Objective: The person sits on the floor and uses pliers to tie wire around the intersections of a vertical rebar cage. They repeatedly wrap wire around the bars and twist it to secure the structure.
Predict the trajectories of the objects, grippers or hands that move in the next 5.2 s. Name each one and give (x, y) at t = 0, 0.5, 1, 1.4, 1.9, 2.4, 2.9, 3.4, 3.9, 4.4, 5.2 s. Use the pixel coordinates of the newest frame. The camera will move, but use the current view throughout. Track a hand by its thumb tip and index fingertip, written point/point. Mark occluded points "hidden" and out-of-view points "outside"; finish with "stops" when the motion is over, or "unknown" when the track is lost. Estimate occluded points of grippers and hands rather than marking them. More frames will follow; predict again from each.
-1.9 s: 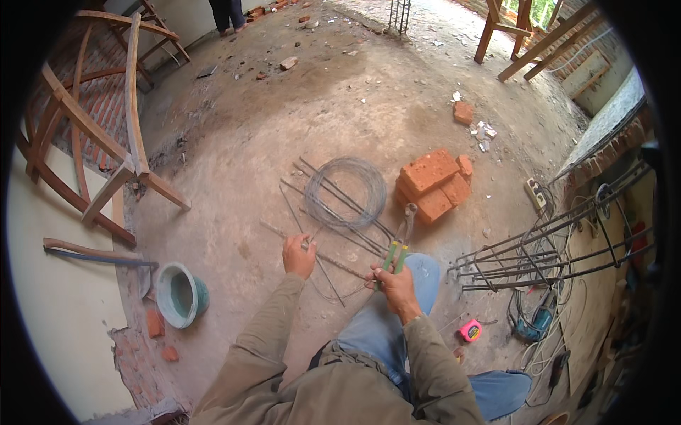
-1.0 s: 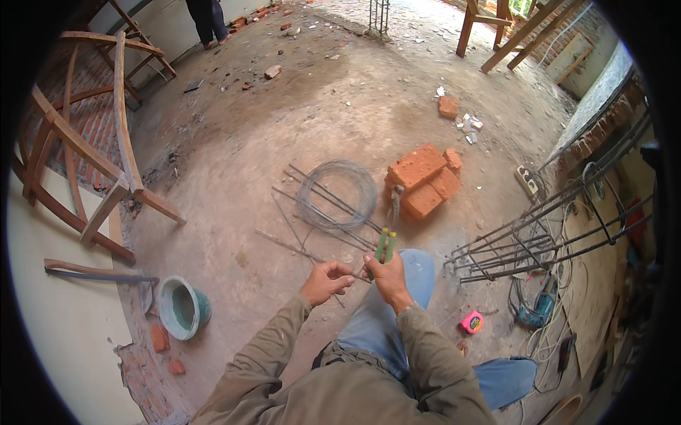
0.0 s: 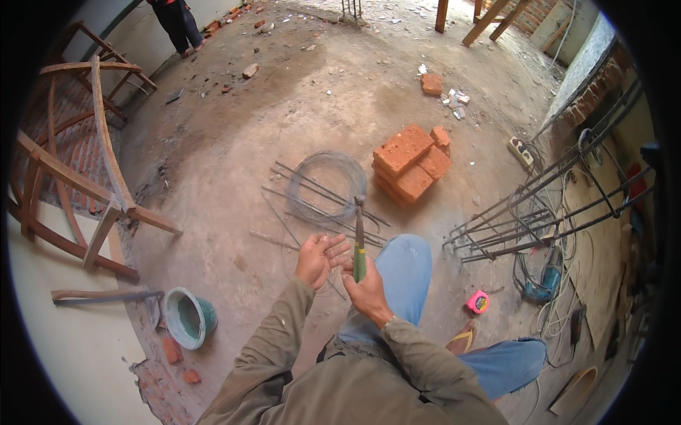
green-handled pliers: (360, 242) (373, 239) (393, 234) (391, 227) (393, 230) (391, 229) (404, 212) (383, 196) (385, 201) (364, 185) (294, 235)
thin strand of tie wire: (335, 263) (341, 257) (354, 256) (314, 286) (337, 294) (334, 273) (324, 278) (300, 284) (321, 275) (327, 267) (295, 288)
left hand: (325, 236)/(330, 237) (332, 232)/(333, 232) (348, 247)/(348, 244) (353, 294)/(356, 284) (297, 255)/(295, 249) (311, 252)/(311, 248) (270, 263)/(276, 264) (206, 262)/(212, 258) (233, 297)/(232, 295) (280, 312)/(280, 308) (296, 343)/(297, 340)
right hand: (347, 273)/(356, 257) (355, 268)/(362, 258) (369, 264)/(378, 251) (370, 258)/(376, 246) (372, 262)/(375, 249) (372, 246)/(373, 240) (384, 230)/(388, 222) (372, 224)/(375, 219) (370, 231)/(374, 224) (361, 212)/(367, 209) (298, 242)/(303, 240)

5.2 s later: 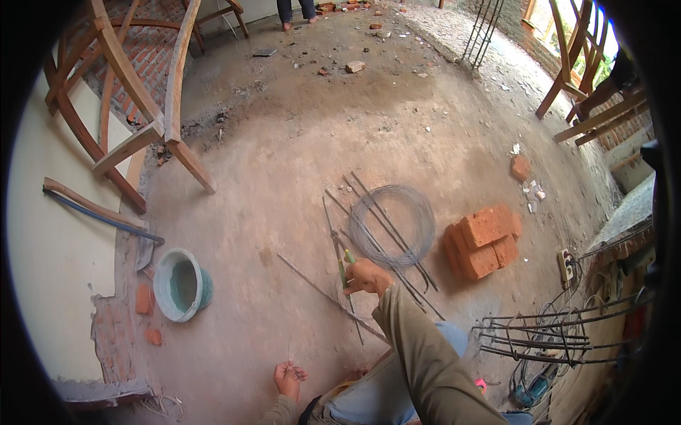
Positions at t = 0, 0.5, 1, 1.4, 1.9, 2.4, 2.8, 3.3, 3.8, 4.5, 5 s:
green-handled pliers: (343, 260) (332, 254) (331, 255) (334, 254) (356, 274) (361, 284) (361, 285) (358, 287) (358, 285) (353, 269) (413, 250)
thin strand of tie wire: (317, 313) (306, 317) (306, 317) (305, 308) (323, 254) (342, 255) (342, 255) (340, 254) (334, 256) (328, 238) (346, 293)
left hand: (289, 366)/(291, 363) (284, 373)/(282, 370) (281, 375)/(279, 370) (280, 371)/(279, 367) (315, 250)/(315, 252) (336, 248)/(337, 246) (337, 248)/(337, 245) (334, 248)/(335, 244) (325, 243)/(327, 245) (324, 223)/(324, 226) (334, 270)/(329, 269)
right hand: (346, 271)/(348, 269) (331, 269)/(331, 270) (324, 264)/(323, 268) (325, 265)/(327, 277) (359, 294)/(370, 301) (365, 299)/(361, 303) (364, 301)/(361, 304) (362, 301)/(357, 302) (354, 297)/(358, 309) (362, 301)/(360, 299) (398, 268)/(397, 270)

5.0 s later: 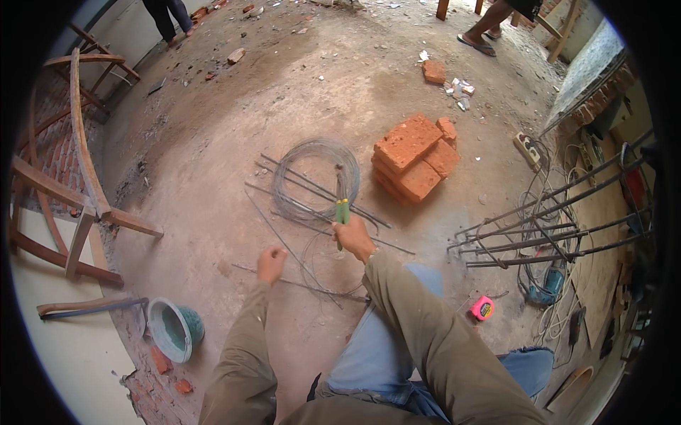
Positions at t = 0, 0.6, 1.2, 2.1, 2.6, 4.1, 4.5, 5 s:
green-handled pliers: (342, 200) (355, 164) (426, 167) (486, 258) (511, 281) hidden (509, 338) (509, 338)
thin strand of tie wire: (305, 268) (323, 247) (300, 248) (323, 275) (295, 248) (435, 234) (492, 294) (455, 372)
left hand: (283, 252)/(280, 252) (322, 261)/(317, 262) (253, 196)/(258, 202) (295, 239)/(287, 242) (331, 286)/(325, 278) (454, 160)/(448, 169) (500, 294)/(495, 294) (419, 416)/(424, 410)
right hand: (334, 224)/(334, 226) (336, 197)/(332, 191) (413, 201)/(412, 186) (502, 292)/(497, 270) (514, 311)/(516, 290) (480, 345)/(488, 339) (558, 352)/(558, 347) (480, 355)/(457, 337)

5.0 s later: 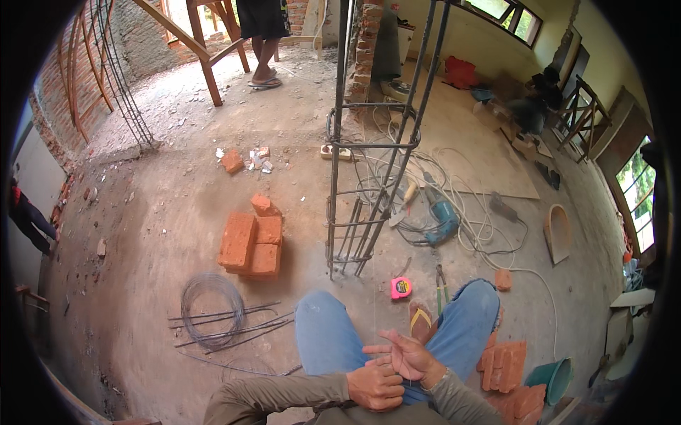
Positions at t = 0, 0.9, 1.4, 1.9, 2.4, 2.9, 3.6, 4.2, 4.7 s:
thin strand of tie wire: (388, 356) (361, 345) (343, 335) (349, 325) (320, 330) (320, 313) (319, 314) (316, 302) (310, 322)
left hand: (393, 401)/(388, 396) (351, 318)/(352, 317) (308, 275)/(320, 279) (275, 260)/(298, 259) (245, 254)/(255, 263) (230, 248)/(240, 258) (232, 241)/(240, 255) (232, 248)/(242, 256) (231, 264)/(237, 272)
right hand: (394, 331)/(375, 332) (370, 354)/(362, 347) (366, 362)/(352, 367) (383, 346)/(368, 356) (384, 365)/(373, 363) (399, 354)/(392, 363) (388, 358)/(388, 360) (385, 331)/(382, 334) (376, 355)/(374, 361)

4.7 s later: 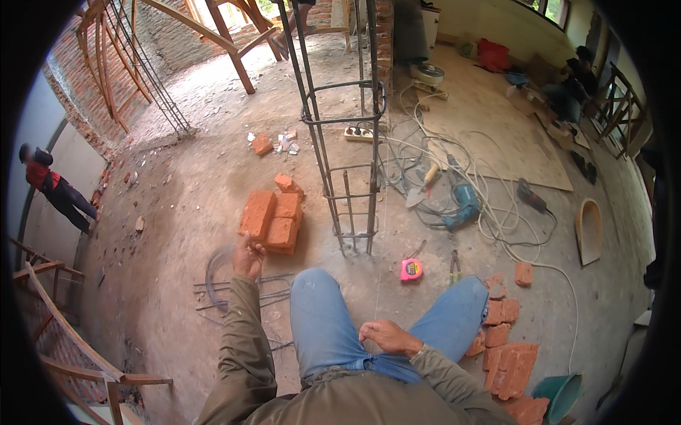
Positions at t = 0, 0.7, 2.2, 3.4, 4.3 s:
thin strand of tie wire: (306, 289) (301, 290) (321, 300) (334, 299) (326, 292)
left hand: (244, 232)/(249, 239) (227, 237)/(238, 239) (278, 249)/(293, 262) (289, 264)/(305, 282) (285, 233)/(299, 248)
right hand: (364, 330)/(363, 337) (368, 339)/(366, 348) (356, 336)/(359, 342) (353, 317)/(351, 316) (357, 331)/(353, 331)

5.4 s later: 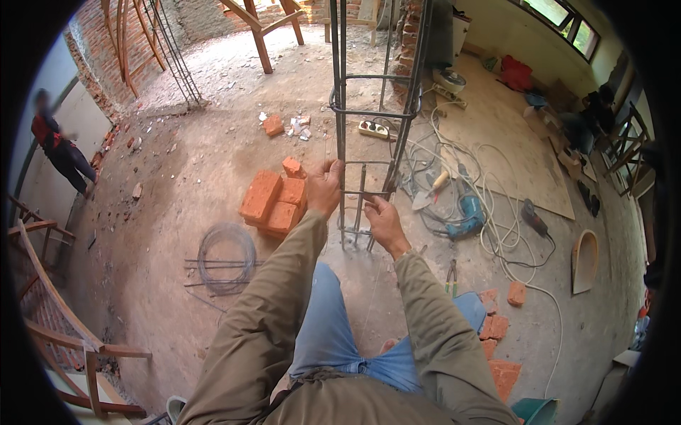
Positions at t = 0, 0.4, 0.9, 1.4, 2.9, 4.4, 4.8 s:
thin strand of tie wire: (349, 189) (350, 189) (331, 224) (334, 258) (320, 262) (387, 229) (401, 238)
left hand: (338, 160)/(341, 163) (336, 161)/(339, 162) (318, 191)/(330, 201) (323, 212)/(326, 212) (282, 229)/(285, 223) (337, 228)/(340, 228) (383, 247)/(385, 253)
right hand: (365, 206)/(362, 197) (368, 208)/(364, 196) (342, 261)/(342, 251) (359, 285)/(356, 285) (351, 301)/(348, 296) (424, 238)/(418, 231) (427, 242)/(421, 238)

